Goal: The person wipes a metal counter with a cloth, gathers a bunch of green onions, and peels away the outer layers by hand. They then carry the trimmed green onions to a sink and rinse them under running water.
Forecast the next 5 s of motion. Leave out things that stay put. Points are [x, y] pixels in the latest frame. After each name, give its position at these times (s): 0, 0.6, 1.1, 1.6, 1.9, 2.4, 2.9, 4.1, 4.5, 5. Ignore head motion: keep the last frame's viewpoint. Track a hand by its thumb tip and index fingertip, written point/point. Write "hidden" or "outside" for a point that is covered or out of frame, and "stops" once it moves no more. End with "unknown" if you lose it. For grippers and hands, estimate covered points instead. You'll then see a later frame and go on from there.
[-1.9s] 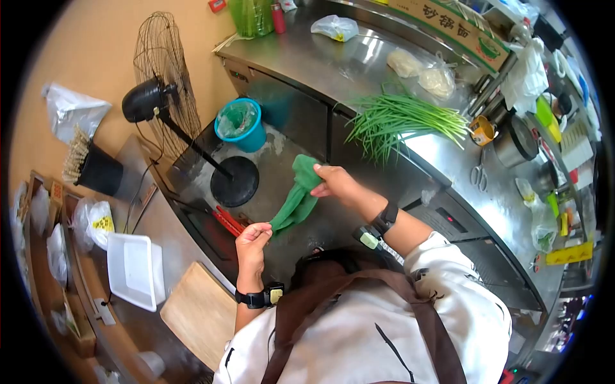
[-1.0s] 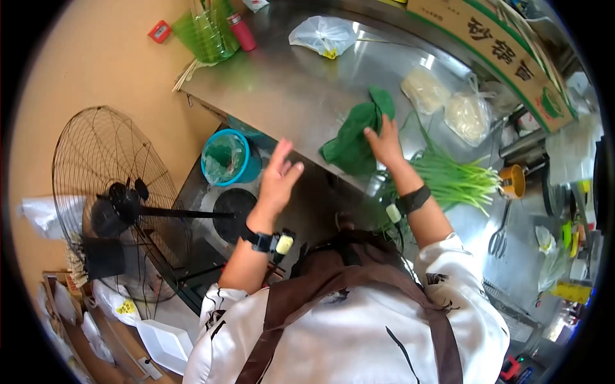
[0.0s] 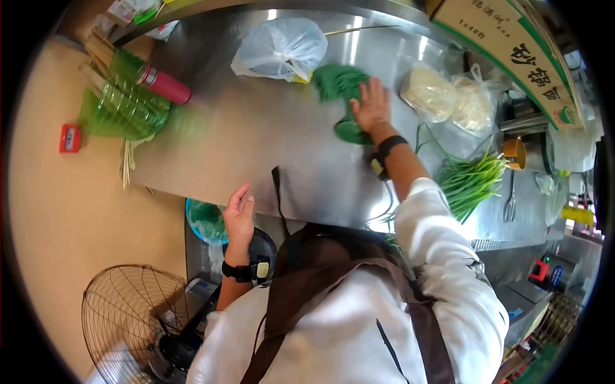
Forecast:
green cloth: [348, 98] [376, 132] [293, 146] [514, 192] [499, 203] stops
large bunch of whole green onions: [467, 180] [467, 180] [467, 180] [467, 180] [459, 195] [453, 187] [450, 162] [509, 185] [523, 195] [523, 195]
left hand: [251, 194]/[246, 182] [277, 165]/[277, 153] [283, 148]/[280, 130] [392, 206]/[396, 192] [433, 211]/[439, 201] [433, 238]/[454, 224] [425, 189]/[434, 182] [505, 200]/[512, 197] [519, 200]/[528, 193] [528, 220]/[533, 215]
right hand: [353, 97]/[363, 80] [361, 131]/[384, 112] [320, 166]/[313, 153] [542, 211]/[540, 202] [514, 212]/[522, 211] [489, 190]/[492, 172] [474, 184]/[487, 167] [512, 195]/[512, 195] [522, 207]/[524, 204] [544, 220]/[544, 210]

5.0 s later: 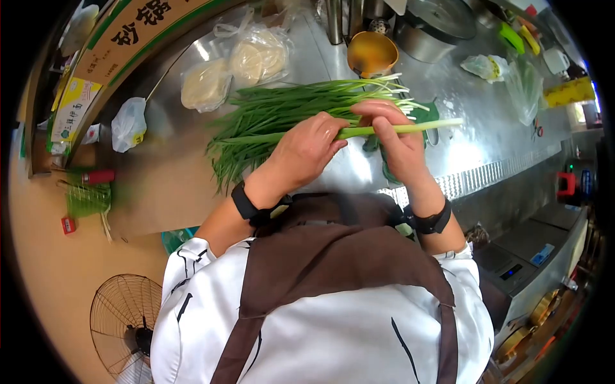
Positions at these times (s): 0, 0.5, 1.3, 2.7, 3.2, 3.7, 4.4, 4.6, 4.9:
handful of white onion stems: hidden [430, 112] [354, 143] [348, 126] [373, 130] [379, 131] [363, 131] [352, 136] [345, 138]
handful of green onion leaves: hidden [244, 144] [258, 151] [262, 153] [264, 150] [262, 156] [269, 161] [267, 159] [259, 160]
left hand: [341, 140]/[346, 124] [236, 84]/[240, 83] [332, 134]/[342, 127] [308, 117]/[306, 114] [312, 126]/[318, 112] [320, 144]/[333, 131] [323, 156]/[334, 150] [320, 156]/[325, 151] [313, 144]/[318, 137]
right hand: [372, 119]/[362, 101] [438, 94]/[422, 104] [372, 138]/[372, 134] [344, 138]/[347, 144] [379, 139]/[385, 135] [379, 145]/[379, 146] [365, 141]/[365, 132] [364, 140]/[363, 134] [361, 140]/[362, 137]

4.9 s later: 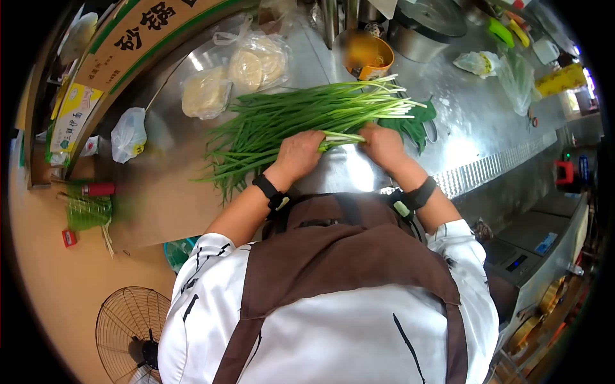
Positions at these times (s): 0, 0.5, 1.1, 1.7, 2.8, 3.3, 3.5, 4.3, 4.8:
handful of white onion stems: [348, 138] [362, 147] [388, 122] [377, 112] [368, 125] [356, 158] [356, 155] [367, 126] [352, 151]
handful of green onion leaves: [264, 163] [267, 164] [263, 154] [270, 153] [265, 150] [269, 160] [246, 145] [271, 157] [264, 157]
left hand: [317, 146]/[321, 138] [331, 161]/[331, 155] [279, 106]/[276, 103] [333, 125]/[338, 115] [324, 134]/[324, 134] [327, 155]/[329, 146] [277, 111]/[275, 111] [325, 150]/[338, 133] [311, 134]/[310, 131]
right hand: [363, 140]/[364, 137] [368, 153]/[371, 150] [382, 132]/[381, 127] [382, 122]/[381, 114] [378, 136]/[380, 134] [363, 165]/[369, 165] [364, 167]/[369, 167] [369, 142]/[369, 137] [354, 162]/[354, 159]

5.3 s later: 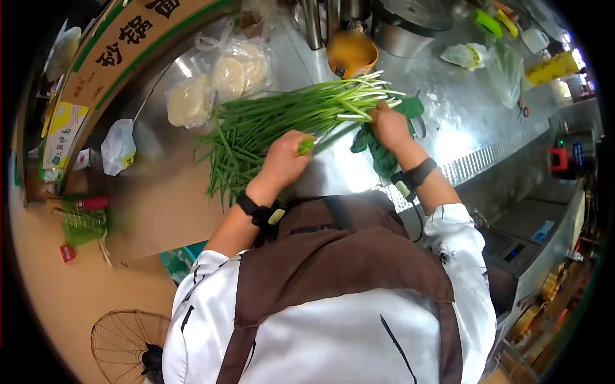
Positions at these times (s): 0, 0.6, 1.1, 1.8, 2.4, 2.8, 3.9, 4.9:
handful of white onion stems: [359, 115] [341, 143] [321, 129] [284, 158] [272, 174] [261, 168] [362, 86] [342, 114]
handful of green onion leaves: [255, 165] [267, 168] [197, 185] [120, 198] [163, 169] stops
left hand: [310, 146]/[310, 138] [321, 160]/[326, 150] [139, 155]/[142, 153] [115, 163]/[109, 160] [169, 158]/[156, 148] [195, 194]/[193, 185] [296, 131]/[300, 123] [317, 122]/[316, 118]
right hand: [375, 119]/[372, 115] [356, 145]/[356, 142] [315, 146]/[319, 144] [276, 171]/[283, 171] [264, 186]/[273, 185] [255, 183]/[262, 180] [363, 97]/[362, 92] [347, 129]/[351, 123]

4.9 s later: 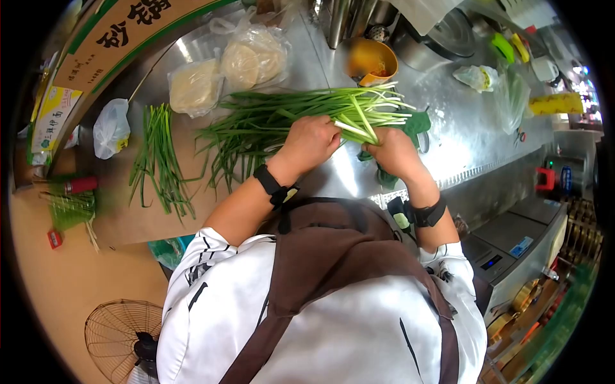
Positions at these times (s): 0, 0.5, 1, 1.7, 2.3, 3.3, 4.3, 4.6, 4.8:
handful of white onion stems: [361, 129] [371, 139] [360, 160] [377, 93] [362, 107] [446, 116] [364, 143] [398, 123] [362, 117]
handful of green onion leaves: [274, 146] [244, 145] [253, 157] [248, 155] [256, 161] [259, 143] [277, 142] [265, 129] [272, 136]
left hand: [337, 134]/[336, 130] [304, 122]/[305, 120] [308, 153]/[306, 151] [294, 125]/[296, 119] [318, 128]/[318, 113] [323, 125]/[322, 119] [335, 119]/[336, 115] [317, 98]/[317, 95] [333, 117]/[335, 110]
right hand: [365, 145]/[368, 138] [370, 157]/[372, 155] [360, 175]/[357, 170] [380, 104]/[382, 97] [358, 123]/[356, 113] [427, 122]/[431, 114] [352, 160]/[357, 168] [382, 129]/[382, 133] [363, 128]/[368, 127]

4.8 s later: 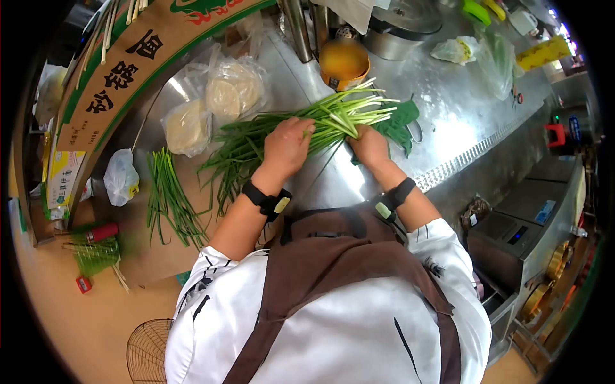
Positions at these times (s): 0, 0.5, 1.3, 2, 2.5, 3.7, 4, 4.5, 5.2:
handful of white onion stems: [344, 122] [366, 124] [394, 100] [357, 97] [340, 101] [351, 125] [340, 138] [334, 135] [333, 163]
handful of green onion leaves: [258, 161] [265, 161] [249, 163] [247, 180] [237, 189] [253, 178] [253, 172] [260, 175] [253, 190]
left hand: [311, 130]/[312, 123] [322, 143]/[328, 132] [296, 120]/[295, 120] [296, 137]/[296, 131] [221, 157]/[219, 149] [312, 154]/[319, 144] [324, 155]/[330, 155] [322, 153]/[318, 144] [309, 182]/[307, 177]
right hand: [348, 133]/[353, 130] [359, 143]/[357, 147] [378, 108]/[378, 113] [341, 110]/[339, 107] [353, 108]/[348, 100] [348, 147]/[346, 150] [346, 156]/[344, 153] [338, 152]/[335, 145] [340, 178]/[340, 172]

